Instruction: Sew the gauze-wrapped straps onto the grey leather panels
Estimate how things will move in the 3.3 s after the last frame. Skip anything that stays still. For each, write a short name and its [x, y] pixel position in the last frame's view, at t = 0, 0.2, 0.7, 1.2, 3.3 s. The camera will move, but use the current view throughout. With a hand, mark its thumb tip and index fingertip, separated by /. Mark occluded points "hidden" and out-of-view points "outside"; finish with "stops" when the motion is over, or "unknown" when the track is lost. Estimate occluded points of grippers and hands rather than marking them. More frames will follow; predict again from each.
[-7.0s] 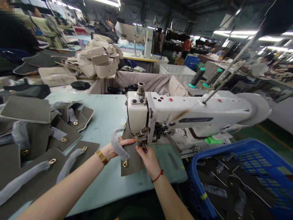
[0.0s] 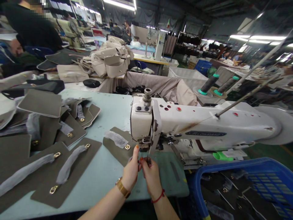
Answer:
grey leather panel with gauze-wrapped strap: [119, 145] [119, 145] [119, 144] [114, 149] [121, 142]
small dark thread snips: [149, 162] [149, 160] [141, 153] [145, 153] hidden
right hand: [141, 158]/[140, 166] [143, 155]/[140, 162] [137, 148]/[136, 159] [138, 150]/[137, 158] [141, 147]/[135, 152]

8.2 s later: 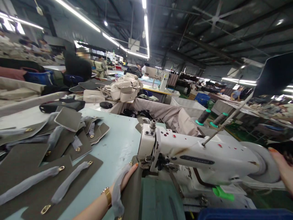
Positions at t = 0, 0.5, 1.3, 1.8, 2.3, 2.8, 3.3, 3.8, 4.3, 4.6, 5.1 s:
grey leather panel with gauze-wrapped strap: [129, 193] [117, 183] [136, 142] stops
grey leather panel with gauze-wrapped strap: [67, 186] [67, 186] [66, 181] [103, 186] [107, 181] [114, 187] [125, 163] [133, 150] [133, 153] stops
small dark thread snips: hidden hidden [122, 162] [122, 192] [138, 197] [129, 207] [138, 193] [145, 177] stops
left hand: [136, 164]/[142, 161] [124, 165]/[128, 160] [73, 178]/[73, 176] [101, 190]/[99, 179] [114, 191]/[117, 188] [117, 188]/[120, 194] [129, 173]/[129, 173] [139, 161]/[137, 158] [137, 169]/[136, 171] stops

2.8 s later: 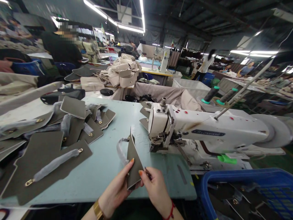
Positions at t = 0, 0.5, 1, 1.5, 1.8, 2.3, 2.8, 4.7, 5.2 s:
grey leather panel with gauze-wrapped strap: [133, 160] [138, 142] [144, 130] [144, 133] [144, 133] [143, 133] [142, 131] [133, 145] [135, 147]
small dark thread snips: [148, 174] [153, 164] [157, 152] [156, 152] [156, 153] [156, 151] [157, 155] [216, 162] [153, 159]
left hand: [135, 161]/[138, 165] [143, 149]/[142, 150] [150, 140]/[148, 138] [149, 146]/[149, 148] [150, 147]/[150, 147] [150, 146]/[149, 146] [149, 144]/[148, 144] [139, 163]/[142, 169] unknown
right hand: [141, 170]/[143, 184] [147, 160]/[145, 171] [151, 146]/[149, 155] [152, 147]/[149, 158] [152, 147]/[150, 157] [152, 147]/[150, 157] [151, 151]/[149, 160] [205, 155]/[203, 161] [149, 157]/[148, 156]

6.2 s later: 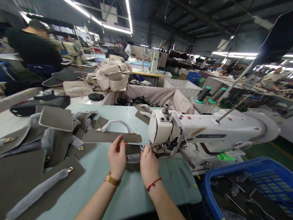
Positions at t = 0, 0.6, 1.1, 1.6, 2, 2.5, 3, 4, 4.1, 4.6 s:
grey leather panel with gauze-wrapped strap: [112, 135] [151, 102] hidden hidden hidden hidden hidden hidden hidden hidden
grey leather panel with gauze-wrapped strap: [132, 158] [132, 158] [133, 160] [132, 163] [126, 160] [126, 164] stops
small dark thread snips: [142, 149] [163, 176] [158, 165] [158, 163] [159, 162] [160, 162] [160, 162] [159, 159] [159, 159] [160, 170]
left hand: [124, 142]/[122, 135] [144, 119]/[141, 111] [140, 166]/[144, 149] [140, 158]/[145, 150] [144, 162]/[149, 155] [147, 162]/[151, 157] [148, 161]/[152, 156] [148, 162]/[151, 154] [148, 163]/[151, 154] [147, 164]/[146, 154]
right hand: [144, 151]/[144, 149] [157, 171]/[156, 179] [154, 161]/[151, 166] [152, 160]/[149, 166] [154, 163]/[157, 168] [153, 159]/[156, 167] [154, 159]/[155, 164] [154, 156]/[152, 160] [154, 156]/[152, 161] [155, 167]/[156, 176]

